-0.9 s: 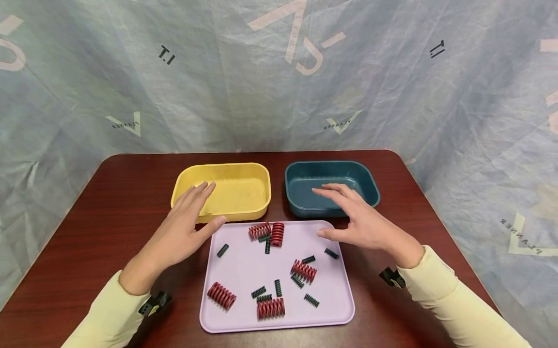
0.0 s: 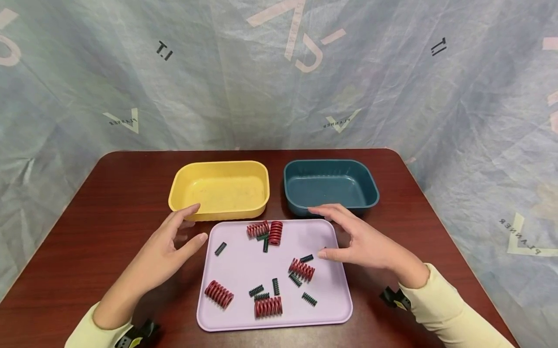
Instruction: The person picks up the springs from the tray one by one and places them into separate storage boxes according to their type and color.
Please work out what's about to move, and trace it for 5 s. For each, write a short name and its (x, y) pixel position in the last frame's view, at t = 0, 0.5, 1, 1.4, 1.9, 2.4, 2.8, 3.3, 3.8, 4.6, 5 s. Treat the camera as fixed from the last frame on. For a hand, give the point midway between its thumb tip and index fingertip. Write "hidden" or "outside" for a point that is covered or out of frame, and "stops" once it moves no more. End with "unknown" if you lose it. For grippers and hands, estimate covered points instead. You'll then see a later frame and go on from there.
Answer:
left hand: (204, 220) (208, 240) (211, 250) stops
right hand: (315, 232) (312, 238) (306, 237) (302, 233) (293, 227) (285, 224) (280, 226) (274, 228) (272, 233) (278, 240) (283, 235)

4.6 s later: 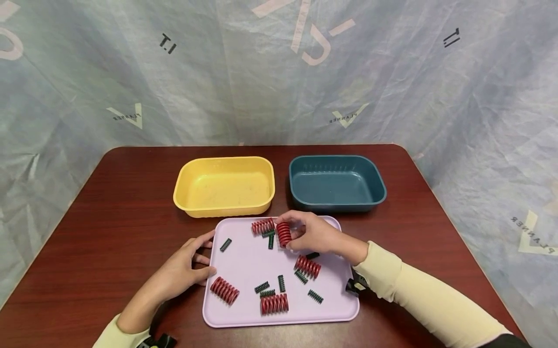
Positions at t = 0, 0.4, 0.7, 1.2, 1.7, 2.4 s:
large red spring: (284, 234) (290, 230) (297, 222) (308, 201) (318, 179) (315, 165)
right hand: (283, 237) (289, 232) (295, 222) (307, 199) (316, 173) (312, 161)

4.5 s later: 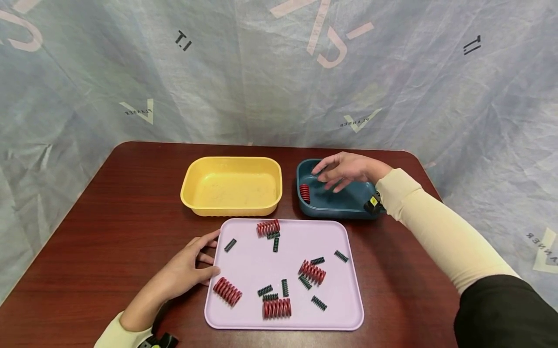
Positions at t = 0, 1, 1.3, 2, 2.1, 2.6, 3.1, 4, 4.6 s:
large red spring: (268, 227) (268, 227) (268, 227) (268, 227) (268, 227) (269, 232) (268, 239) (278, 232) (296, 214)
small dark green spring: (273, 235) (273, 235) (273, 235) (273, 235) (273, 235) (273, 240) (271, 248) stops
small dark green spring: (276, 245) (276, 245) (276, 245) (276, 245) (276, 245) (276, 249) (277, 258) stops
right hand: (319, 176) (299, 197) (292, 209) (278, 227) (278, 227) (271, 231) (268, 239) (278, 232) (293, 212)

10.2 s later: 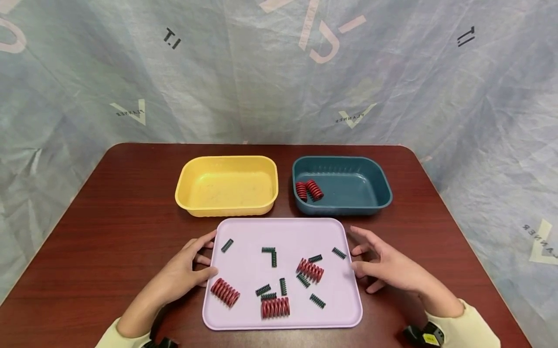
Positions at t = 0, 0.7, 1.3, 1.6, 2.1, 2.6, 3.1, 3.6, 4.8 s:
small dark green spring: (227, 246) (227, 246) (227, 246) (227, 246) (227, 246) (227, 246) (229, 245) (235, 246) (236, 174)
left hand: (217, 251) (218, 252) (217, 251) (217, 250) (221, 237) (233, 241) (232, 241) (239, 245) (238, 173)
right hand: (353, 246) (345, 258) (348, 260) stops

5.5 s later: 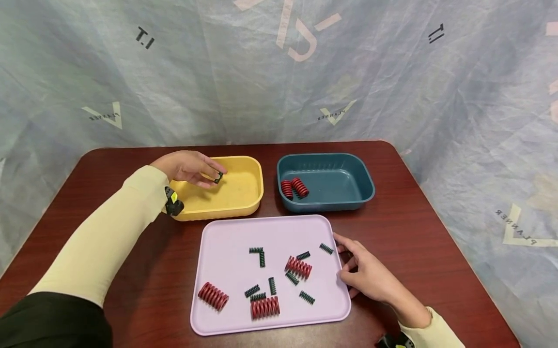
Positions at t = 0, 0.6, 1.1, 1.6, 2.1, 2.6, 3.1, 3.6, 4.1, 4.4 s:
small dark green spring: (218, 177) (254, 192) stops
small dark green spring: (255, 250) (255, 250) (255, 250) (255, 250) (255, 250) (255, 250) (257, 248) (258, 246) (256, 240) (256, 236)
left hand: (222, 176) (217, 180) (220, 174) (229, 191) (246, 218) (255, 240) (260, 244) (260, 245) (259, 236) (259, 233)

